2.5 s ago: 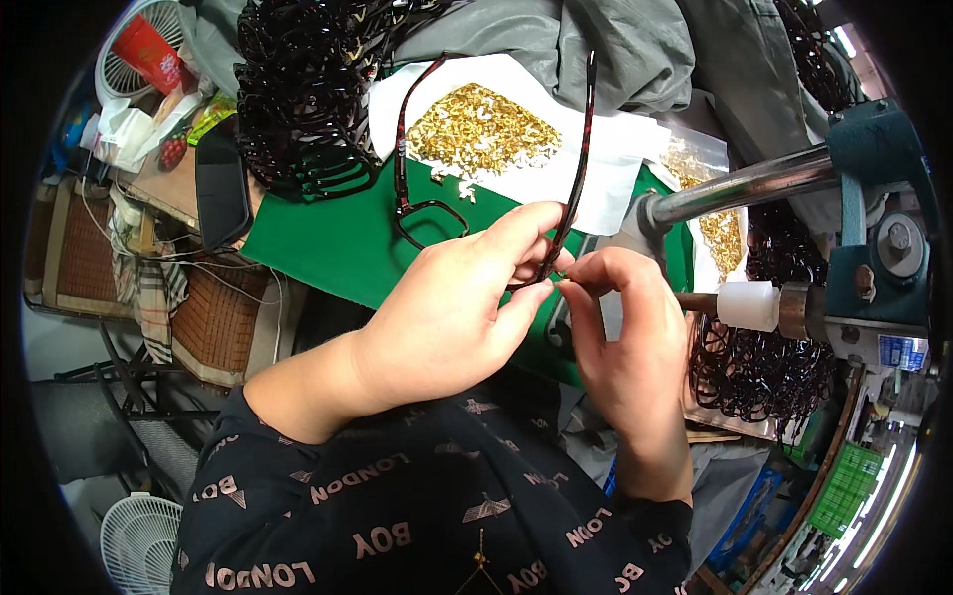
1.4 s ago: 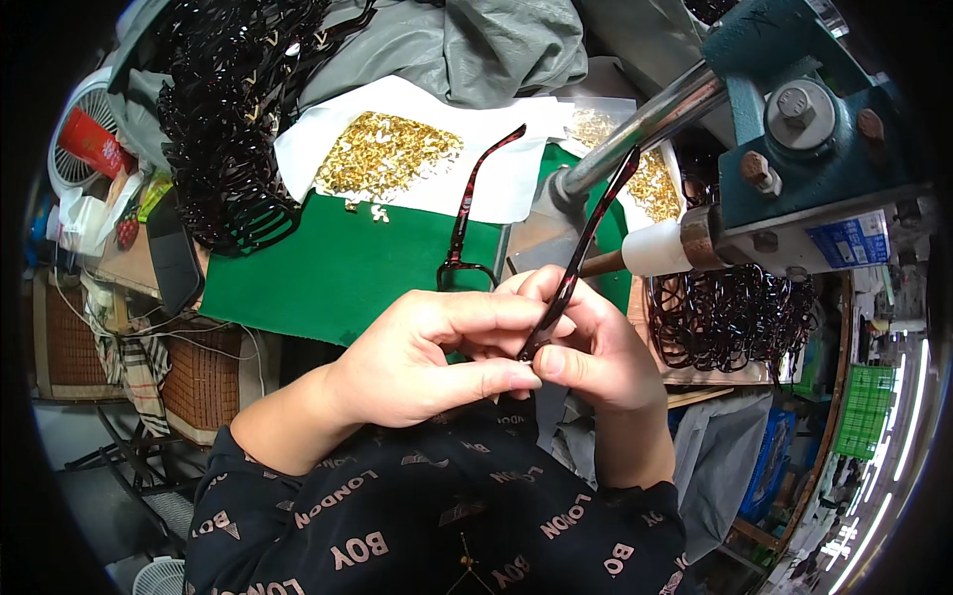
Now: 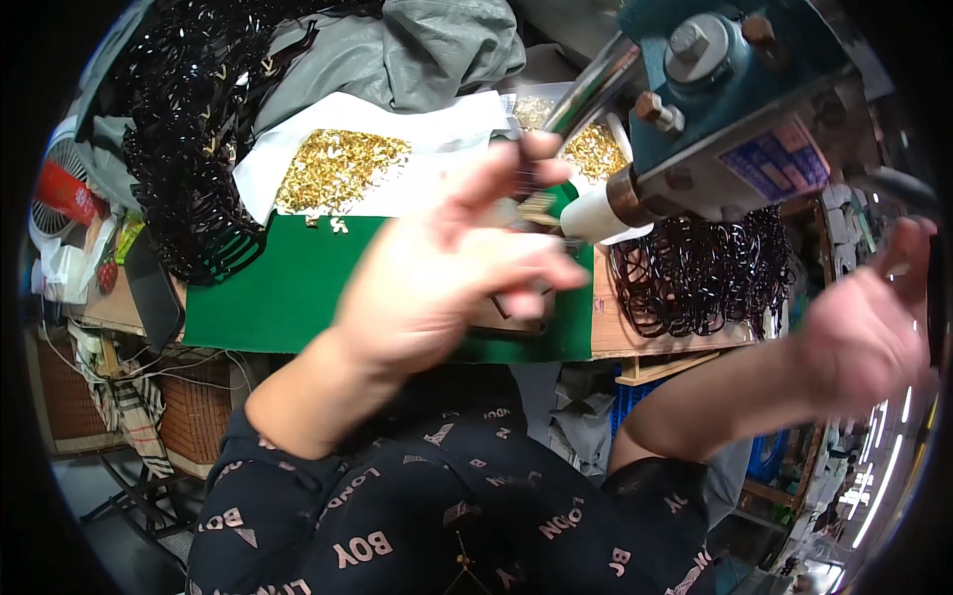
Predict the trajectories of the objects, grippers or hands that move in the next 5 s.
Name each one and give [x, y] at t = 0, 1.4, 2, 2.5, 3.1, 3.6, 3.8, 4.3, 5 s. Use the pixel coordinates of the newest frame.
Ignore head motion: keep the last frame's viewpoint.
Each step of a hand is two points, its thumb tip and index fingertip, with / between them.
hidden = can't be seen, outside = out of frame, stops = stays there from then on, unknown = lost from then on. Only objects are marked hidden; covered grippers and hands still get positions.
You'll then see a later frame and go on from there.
dark tortoiseshell eyeglass frame: [518, 223] [438, 297] [505, 285] [555, 216] [380, 127] [363, 163] stops
dark tortoiseshell eyeglass frame: hidden hidden hidden hidden hidden hidden hidden [137, 35] [235, 357]
small gold ornament: hidden [479, 355] [558, 319] hidden hidden hidden hidden hidden hidden
left hand: [528, 239]/[535, 161] [474, 377]/[493, 266] [539, 370]/[551, 234] [624, 269]/[602, 167] [440, 165]/[426, 132] [128, 89]/[132, 76] [132, 95]/[126, 82] [130, 51]/[130, 30] [194, 447]/[133, 378]

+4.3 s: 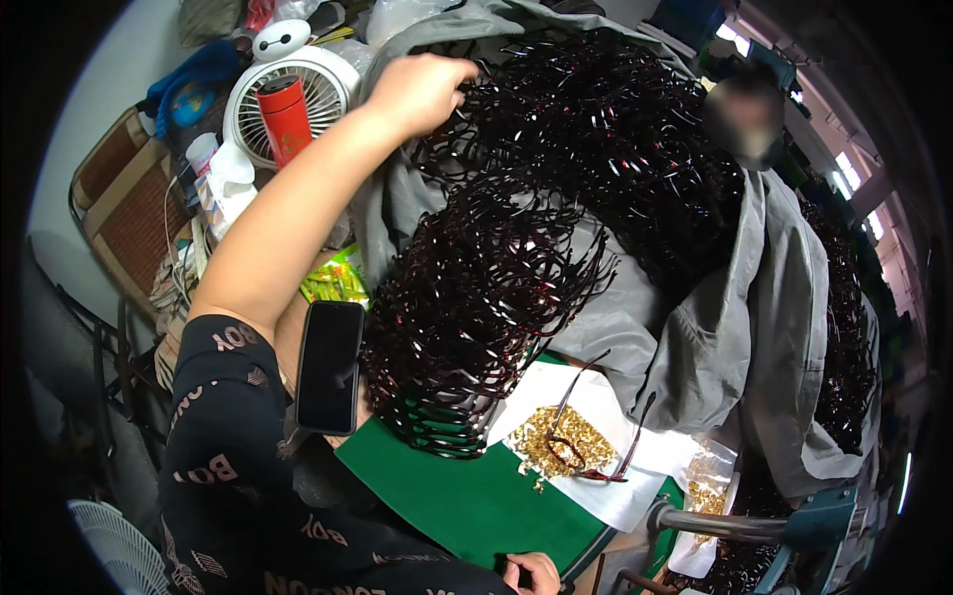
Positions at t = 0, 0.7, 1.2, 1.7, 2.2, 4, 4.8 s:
dark tortoiseshell eyeglass frame: [474, 86] [473, 591] [421, 580] [456, 551] [569, 585] [678, 593] [517, 516]
left hand: [457, 96]/[470, 68] outside outside/[432, 538] outside/[482, 554] outside/[612, 562] outside/[728, 572] [493, 489]/[498, 453]
right hand: [509, 561]/[511, 560] [533, 556]/[502, 542] [533, 485]/[555, 479] [554, 484]/[560, 484] outside unknown

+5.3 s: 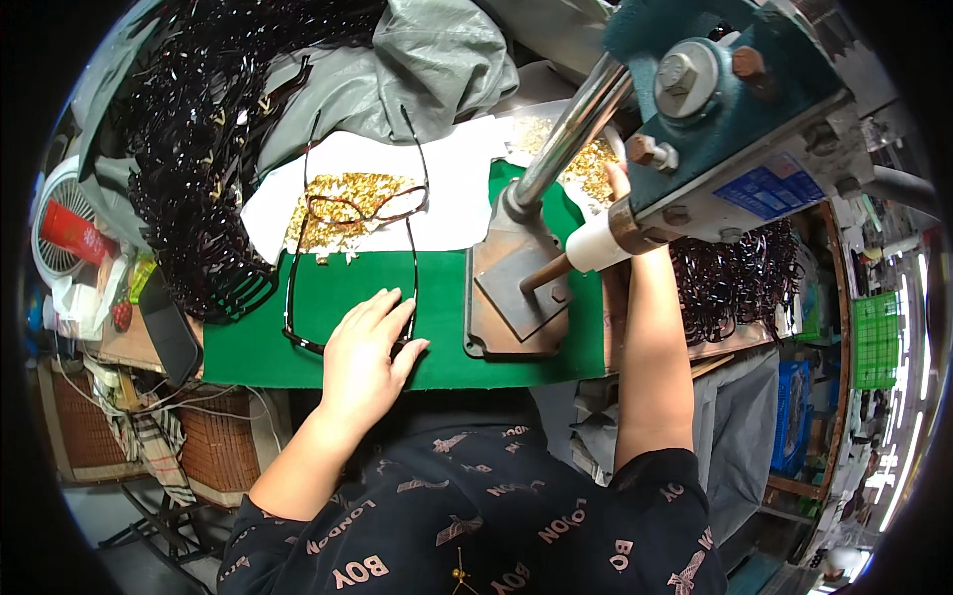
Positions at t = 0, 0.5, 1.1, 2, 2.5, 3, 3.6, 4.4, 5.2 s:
dark tortoiseshell eyeglass frame: [350, 324] [432, 347] [465, 327] [559, 249] [556, 224] [354, 172] [366, 217] stops
press lever with red knob: [902, 186] [902, 186] [902, 186] [902, 186] [862, 234] hidden hidden hidden hidden
small gold ornament: hidden hidden [533, 342] [615, 261] hidden hidden hidden hidden hidden
left hand: [416, 343]/[408, 301] [476, 395]/[475, 314] [515, 391]/[515, 289] [613, 302]/[586, 202] [618, 289]/[591, 191] [425, 219]/[407, 190] [164, 115]/[148, 134] unknown
right hand: [608, 182]/[620, 164] [648, 245]/[628, 255] [524, 353]/[541, 341] [700, 285]/[698, 292] unknown

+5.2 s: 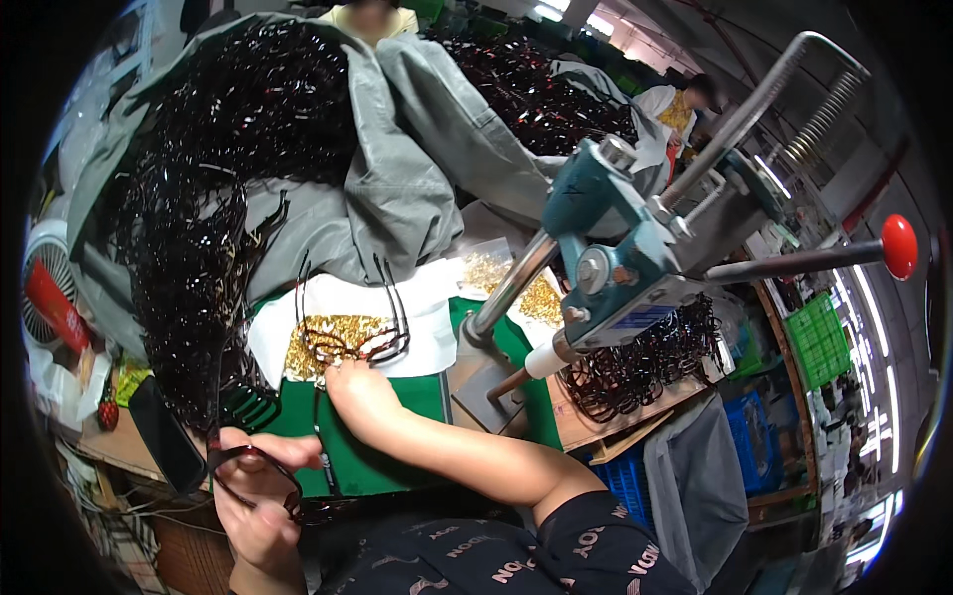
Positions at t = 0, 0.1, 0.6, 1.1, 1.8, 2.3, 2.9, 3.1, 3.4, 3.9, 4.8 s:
dark tortoiseshell eyeglass frame: [268, 476] [274, 467] [331, 429] [363, 427] [405, 438] [471, 413] [527, 356] [510, 362] [490, 394] [382, 437] [460, 445]
press lever with red knob: [812, 262] [812, 262] [812, 262] [812, 262] [812, 262] [812, 262] [760, 262] [710, 334] [755, 258] [755, 258] hidden
left hand: [273, 505]/[240, 421] [248, 486]/[255, 422] [348, 469]/[334, 422] [382, 460]/[366, 410] [413, 481]/[422, 431] [488, 462]/[492, 407] [573, 378]/[564, 329] [565, 382]/[548, 330] [504, 402]/[493, 336] [382, 433]/[352, 382] [485, 486]/[489, 437]
right hand: [343, 389]/[343, 382] [342, 389]/[343, 384] [415, 437]/[408, 431] [436, 470]/[434, 456] [440, 486]/[444, 448] [498, 462]/[480, 439] [830, 303]/[801, 250] [825, 409]/[797, 407] [762, 322]/[745, 296] [535, 306]/[541, 298] [489, 475]/[486, 463]

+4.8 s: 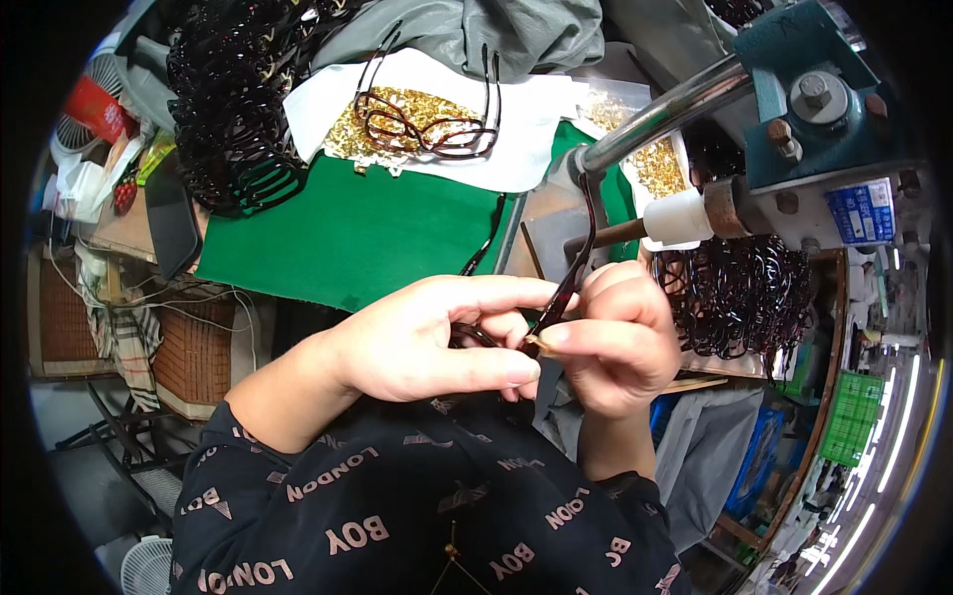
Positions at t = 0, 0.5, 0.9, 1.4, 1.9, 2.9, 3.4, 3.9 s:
dark tortoiseshell eyeglass frame: [514, 290] [508, 251] [504, 241] [496, 238] [489, 251] [639, 199] [613, 192] [480, 187]
small gold ornament: [533, 341] [532, 321] [532, 306] [531, 288] [541, 310] hidden hidden hidden
left hand: [524, 365]/[558, 295] [532, 306]/[562, 246] [524, 286]/[545, 223] [524, 320]/[548, 232] [524, 332]/[550, 234] [686, 267]/[695, 167] [645, 290]/[660, 178] [519, 215]/[527, 163]
right hand: [536, 349]/[544, 330] [531, 306]/[537, 285] [541, 286]/[541, 278] [532, 309]/[548, 286] [545, 301]/[549, 298] unknown

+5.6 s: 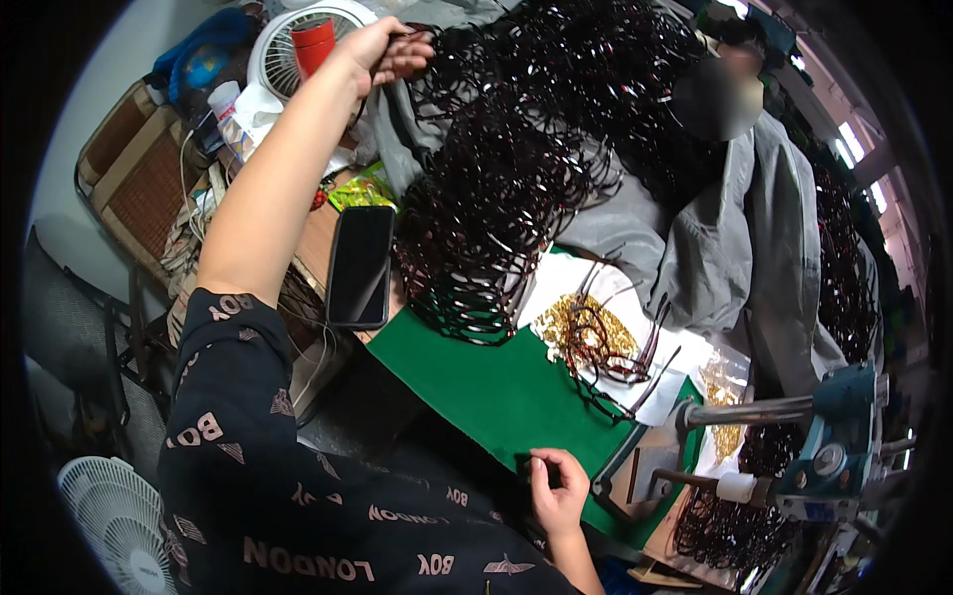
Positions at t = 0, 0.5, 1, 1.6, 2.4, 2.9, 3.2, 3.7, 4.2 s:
dark tortoiseshell eyeglass frame: [399, 67] [351, 236] [521, 415] [612, 460] [727, 476] [724, 468] [700, 485] [551, 429] [554, 433]
press lever with red knob: [874, 514] [874, 514] [874, 514] [874, 514] [874, 514] [821, 551] [874, 514] stops
small gold ornament: hidden hidden hidden [615, 495] [733, 496] hidden hidden hidden hidden
left hand: [408, 27]/[427, 38] [416, 60]/[442, 37] [496, 478]/[539, 369] [607, 506]/[655, 454] [735, 513]/[755, 463] [749, 504]/[762, 472] [698, 475]/[712, 441] [557, 463]/[579, 413] [547, 491]/[597, 462]
right hand: [536, 460]/[536, 454] [551, 382]/[557, 365] [584, 371]/[588, 361] [613, 496]/[643, 485] [725, 509]/[716, 494] unknown

